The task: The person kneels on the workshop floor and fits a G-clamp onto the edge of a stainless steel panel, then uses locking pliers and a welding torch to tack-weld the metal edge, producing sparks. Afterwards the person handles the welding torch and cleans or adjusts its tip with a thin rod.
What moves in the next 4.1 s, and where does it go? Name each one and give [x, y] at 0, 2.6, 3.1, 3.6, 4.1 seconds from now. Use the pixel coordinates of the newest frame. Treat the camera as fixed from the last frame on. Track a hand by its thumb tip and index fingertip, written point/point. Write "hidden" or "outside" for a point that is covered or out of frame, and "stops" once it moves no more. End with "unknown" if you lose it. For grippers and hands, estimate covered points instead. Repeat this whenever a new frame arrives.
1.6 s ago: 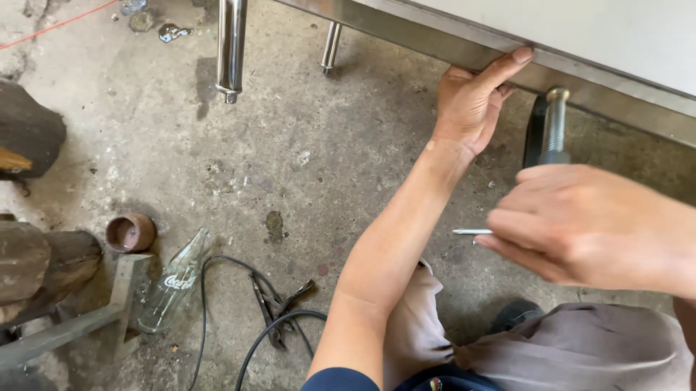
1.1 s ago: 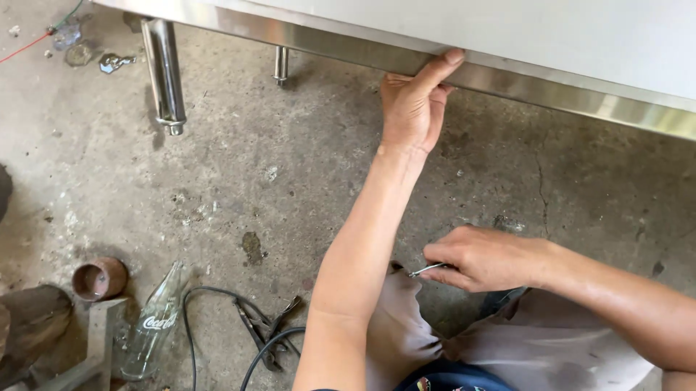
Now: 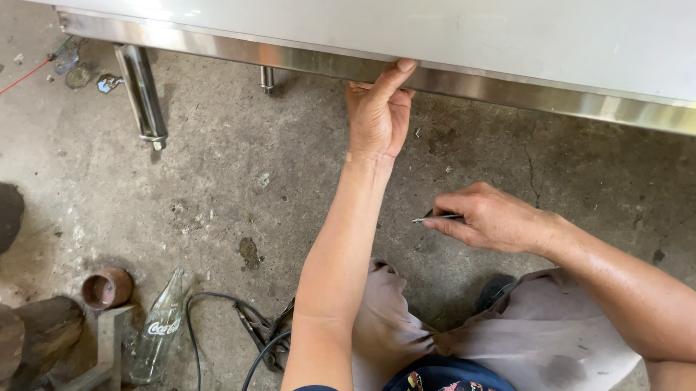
left hand: [410, 69]/[393, 54] [691, 190]/[668, 133] outside outside outside
right hand: [431, 231]/[446, 224] outside outside outside/[687, 387] outside

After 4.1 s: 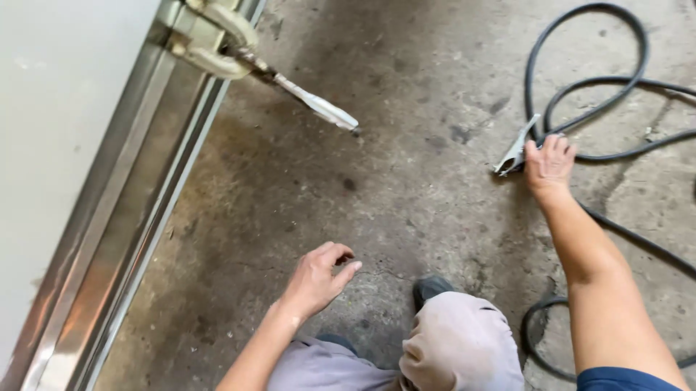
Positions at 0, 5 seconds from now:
left hand: [354, 261]/[346, 252] [148, 246]/[183, 230]
right hand: [533, 149]/[527, 134] outside

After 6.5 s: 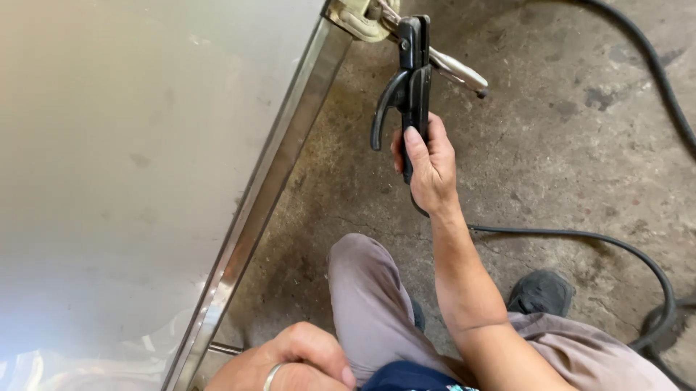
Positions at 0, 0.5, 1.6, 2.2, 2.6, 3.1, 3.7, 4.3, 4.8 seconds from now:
black welding electrode holder: [412, 100] [400, 91] [392, 82] stops
left hand: outside [374, 139]/[357, 98] [365, 127]/[354, 97] [368, 129]/[355, 95] [365, 128]/[354, 94] [361, 123]/[351, 92] [359, 131]/[347, 98] stops
right hand: [413, 138]/[407, 124] [396, 126]/[393, 112] [388, 119]/[386, 106] [389, 118]/[387, 106] [390, 120]/[387, 106] [388, 115]/[390, 100] [390, 119]/[395, 102] stops

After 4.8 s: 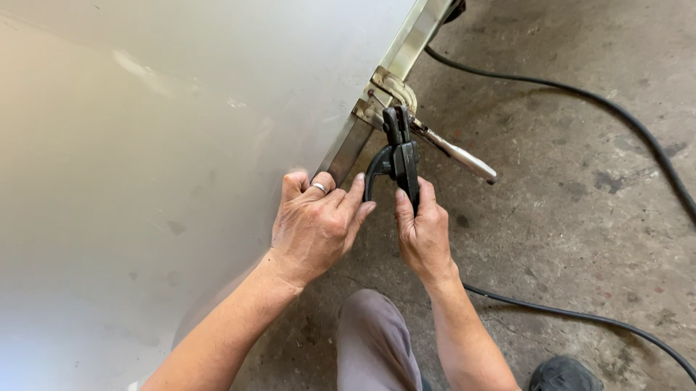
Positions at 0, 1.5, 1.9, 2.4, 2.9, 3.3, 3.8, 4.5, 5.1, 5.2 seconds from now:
black welding electrode holder: [401, 160] [415, 166] [418, 199] [377, 254] [437, 276] [436, 273] [583, 202] [503, 93] [481, 83] [478, 82]
left hand: [371, 204]/[360, 176] [375, 207]/[368, 176] [371, 234]/[362, 204] [357, 264]/[319, 227] [376, 272]/[335, 232] [377, 267]/[340, 231] [416, 237]/[386, 210] [476, 142]/[406, 85] [453, 113]/[435, 109] [451, 113]/[433, 108]
right hand: [399, 192]/[405, 177] [409, 197]/[410, 186] [410, 218]/[412, 205] [387, 257]/[391, 246] [423, 268]/[428, 266] [425, 270]/[430, 268] [559, 137]/[565, 118] [492, 99]/[499, 94] [464, 97]/[474, 94] [461, 96]/[474, 93]

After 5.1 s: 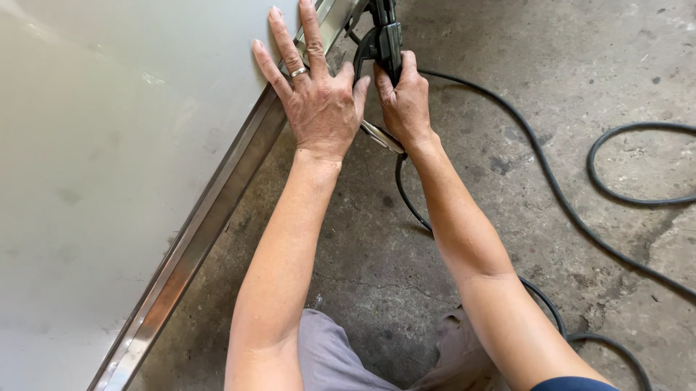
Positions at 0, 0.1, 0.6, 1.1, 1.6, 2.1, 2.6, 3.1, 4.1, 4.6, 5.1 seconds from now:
black welding electrode holder: [387, 41] [385, 40] [410, 40] [494, 81] [453, 212] [443, 221] stops
locking C-clamp pliers: [372, 130] [372, 130] [372, 130] [372, 130] [372, 130] [372, 130] [376, 95] [357, 76] [357, 79] [328, 112] [315, 130]
left hand: [365, 78]/[346, 72] [362, 78]/[344, 72] [357, 75]/[329, 77] [362, 223]/[349, 217] [253, 216]/[254, 197] [203, 208]/[220, 184] [370, 115]/[397, 97] [379, 91]/[402, 84] [380, 94]/[411, 91] [357, 121]/[394, 117] [356, 147]/[367, 149]
right hand: [376, 63]/[387, 62] [374, 63]/[387, 62] [400, 51]/[407, 54] [509, 104]/[515, 78] [450, 234]/[468, 219] [447, 234]/[460, 221] [363, 98]/[371, 85] [354, 86]/[375, 88] [360, 93]/[379, 93] [343, 135]/[360, 130] [335, 151]/[349, 144]

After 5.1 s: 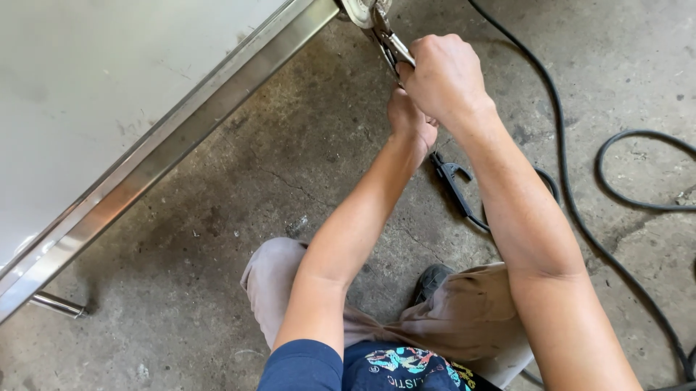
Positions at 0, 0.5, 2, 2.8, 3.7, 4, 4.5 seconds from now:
black welding electrode holder: [450, 182] [450, 182] [450, 182] [450, 182] [450, 182] [452, 181] [499, 142]
left hand: [413, 75]/[426, 80] [420, 76]/[423, 89] [344, 1]/outside outside outside outside [361, 59]/[358, 56]
right hand: [402, 68]/[416, 66] [411, 62]/[422, 27] [403, 77]/[392, 64] [387, 68]/[393, 77] [397, 57]/[412, 46] [453, 198]/[467, 196] [498, 163]/[514, 161]

